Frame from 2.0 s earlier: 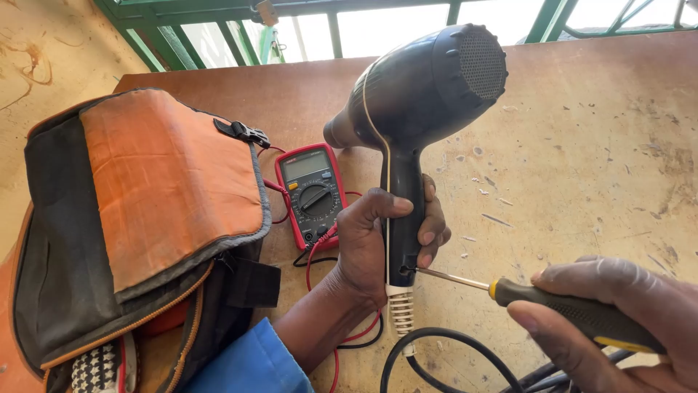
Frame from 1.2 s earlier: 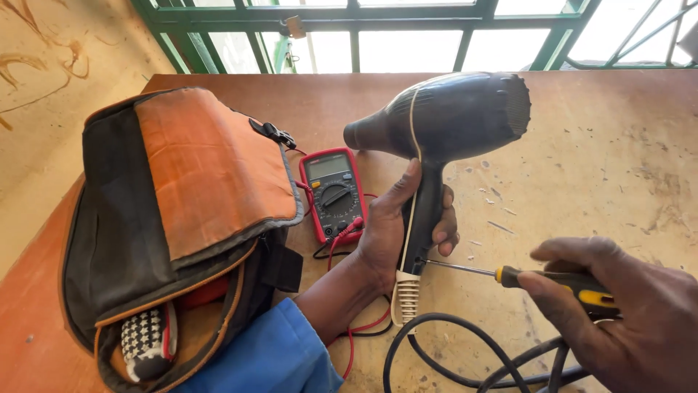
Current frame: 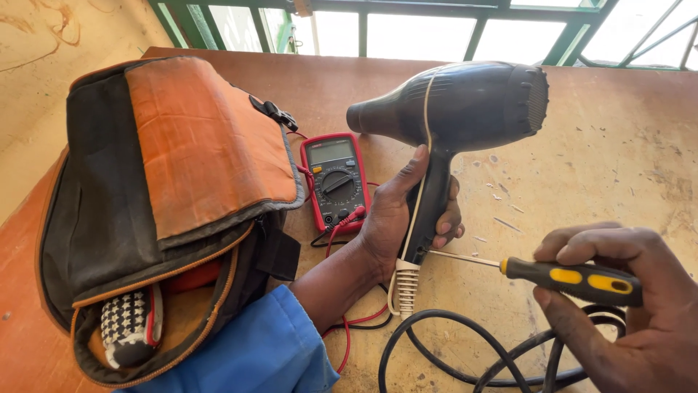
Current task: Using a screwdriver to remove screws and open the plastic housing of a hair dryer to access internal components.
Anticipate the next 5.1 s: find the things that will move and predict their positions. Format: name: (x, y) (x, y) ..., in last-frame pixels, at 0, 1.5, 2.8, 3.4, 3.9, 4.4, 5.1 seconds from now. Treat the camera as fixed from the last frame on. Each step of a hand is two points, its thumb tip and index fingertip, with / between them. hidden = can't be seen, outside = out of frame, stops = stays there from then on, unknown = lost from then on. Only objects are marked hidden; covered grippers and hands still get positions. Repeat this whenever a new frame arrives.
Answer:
black and yellow screwdriver: (513, 267) (523, 266) (529, 264) (530, 269) (529, 271) (537, 270) (493, 251)
left hand: (421, 146)/(454, 197) (421, 145)/(453, 198) (424, 144)/(451, 201) (424, 141)/(450, 199) (425, 141)/(451, 200) (429, 143)/(450, 201) (439, 150)/(450, 206)
right hand: (539, 290)/(566, 251) (562, 288)/(577, 251) (567, 247)/(555, 255) (554, 255)/(549, 252) (529, 268)/(521, 248) (529, 283)/(531, 263) (451, 259)/(461, 267)

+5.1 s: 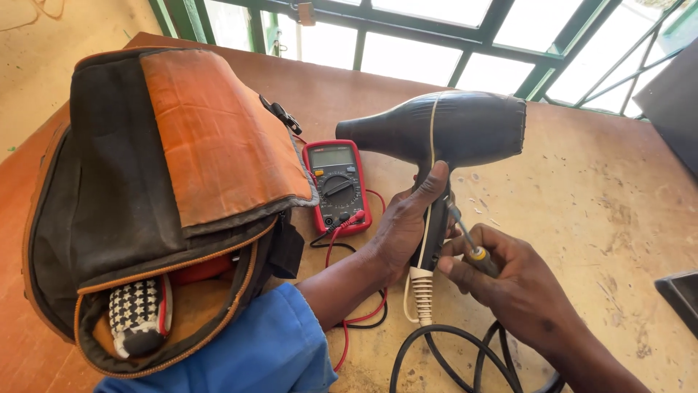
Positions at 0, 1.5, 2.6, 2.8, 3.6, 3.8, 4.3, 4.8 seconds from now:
black hair dryer: (438, 153) (455, 159) (456, 163) (455, 164) (448, 166) (448, 167) (445, 164) (451, 166)
black and yellow screwdriver: (479, 257) (507, 244) (506, 287) (504, 270) (481, 268) (473, 299) (490, 258) (491, 259)
left hand: (441, 163)/(445, 214) (465, 180)/(454, 225) (468, 179)/(457, 223) (467, 181)/(453, 224) (465, 181)/(456, 226) (466, 180)/(452, 224) (460, 176)/(449, 218) (467, 181)/(457, 226)
right hand: (441, 263)/(449, 271) (452, 268)/(494, 285) (454, 275)/(488, 285) (464, 261)/(469, 288) (449, 279)/(451, 284) (446, 281)/(449, 272) (451, 259)/(451, 279) (458, 276)/(460, 287)

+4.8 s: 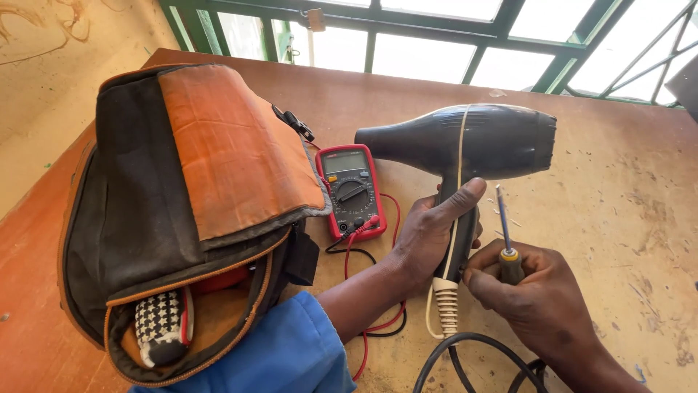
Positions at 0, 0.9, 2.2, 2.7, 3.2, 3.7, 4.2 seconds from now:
black hair dryer: (464, 166) (461, 161) (469, 163) (471, 163) (494, 171) (503, 183) (502, 183)
black and yellow screwdriver: (509, 260) (504, 268) (507, 257) (512, 278) outside outside outside
long metal screw: hidden hidden hidden (470, 270) (624, 316) outside outside
left hand: (481, 181)/(472, 227) (475, 176)/(458, 223) (482, 180)/(471, 229) (483, 180)/(467, 224) (512, 232)/(496, 236) (521, 244)/(501, 247) (502, 212)/(500, 247)
right hand: (475, 278)/(478, 289) (462, 268)/(466, 297) (468, 278)/(466, 287) (479, 281)/(480, 279) outside outside outside

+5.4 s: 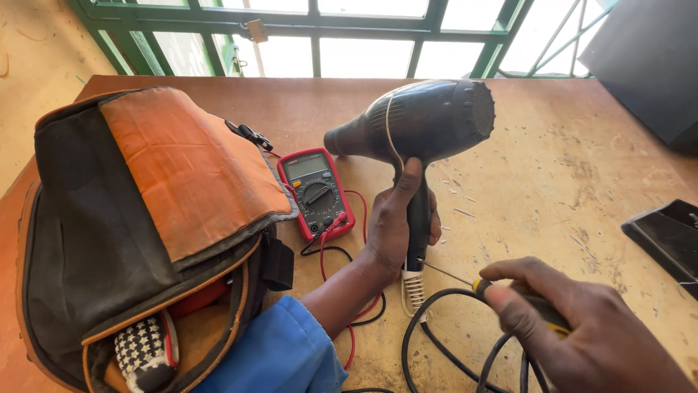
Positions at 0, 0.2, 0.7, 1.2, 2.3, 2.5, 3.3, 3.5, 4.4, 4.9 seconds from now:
black hair dryer: (410, 146) (415, 151) (413, 154) (414, 157) (422, 168) (418, 166) (420, 161) (418, 157) (428, 155) (430, 153)
black and yellow screwdriver: (484, 289) (495, 289) (485, 281) (486, 300) (498, 286) (496, 277) (509, 256) (502, 258) (495, 263) (496, 261)
left hand: (413, 161)/(436, 212) (419, 166)/(436, 217) (416, 168)/(431, 219) (419, 168)/(433, 217) (426, 178)/(433, 202) (423, 179)/(431, 198) (423, 173)/(431, 195) (419, 169)/(432, 190) (420, 169)/(441, 189) (421, 170)/(444, 189)
right hand: (491, 280)/(478, 277) (501, 260)/(483, 327) (497, 295)/(479, 282) (474, 284)/(486, 347) (501, 279)/(459, 264) (497, 274)/(458, 262) (539, 241)/(524, 241) (517, 252)/(531, 235) (500, 280)/(533, 237) (519, 281)/(555, 255)

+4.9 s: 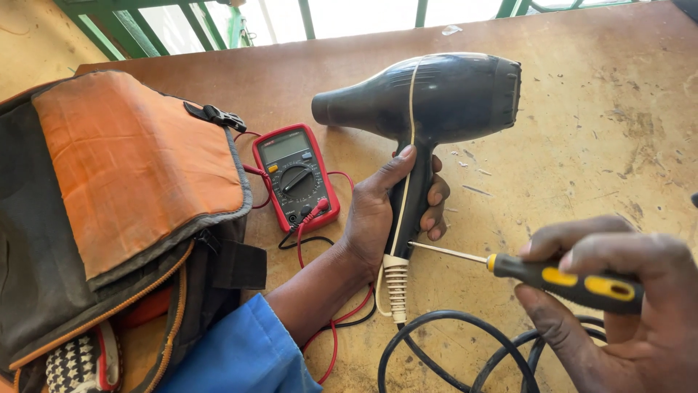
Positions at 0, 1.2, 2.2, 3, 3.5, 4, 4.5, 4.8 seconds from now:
black and yellow screwdriver: (499, 264) (503, 264) (508, 266) (517, 256) (520, 257) (525, 260) (524, 264) (525, 272)
right hand: (529, 290)/(579, 260) (536, 290)/(555, 254) (537, 275)/(556, 257) (537, 279)/(578, 232) (534, 260)/(560, 255) (550, 229)/(530, 265) (526, 285)/(529, 259) (515, 281)/(513, 264)

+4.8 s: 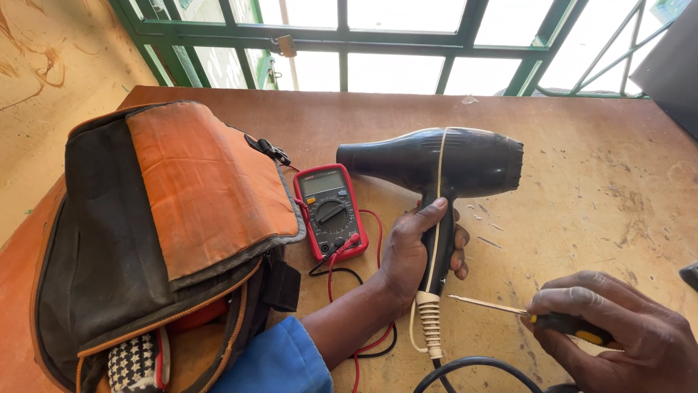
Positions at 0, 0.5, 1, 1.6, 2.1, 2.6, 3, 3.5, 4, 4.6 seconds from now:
black hair dryer: (441, 184) (438, 184) (441, 181) (452, 191) (446, 187) (453, 190) (453, 191) (459, 198) (448, 191) (456, 191)
black and yellow screwdriver: (538, 319) (509, 278) (496, 280) (491, 301) (507, 297) (505, 292) (507, 287) (498, 308) (508, 293) (517, 292)
left hand: (441, 199)/(455, 222) (441, 199)/(451, 223) (443, 197)/(453, 233) (450, 201)/(461, 233) (444, 199)/(454, 230) (458, 210)/(465, 238) (459, 211)/(466, 238) (463, 210)/(466, 245) (449, 203)/(456, 232) (457, 206)/(464, 236)
right hand: (527, 326)/(526, 310) (471, 297)/(473, 288) (461, 300)/(469, 282) (459, 311)/(464, 298) (470, 296)/(483, 297) (465, 307)/(478, 301) (466, 309)/(484, 299) (471, 319)/(480, 318) (461, 303)/(480, 306) (468, 304)/(494, 303)

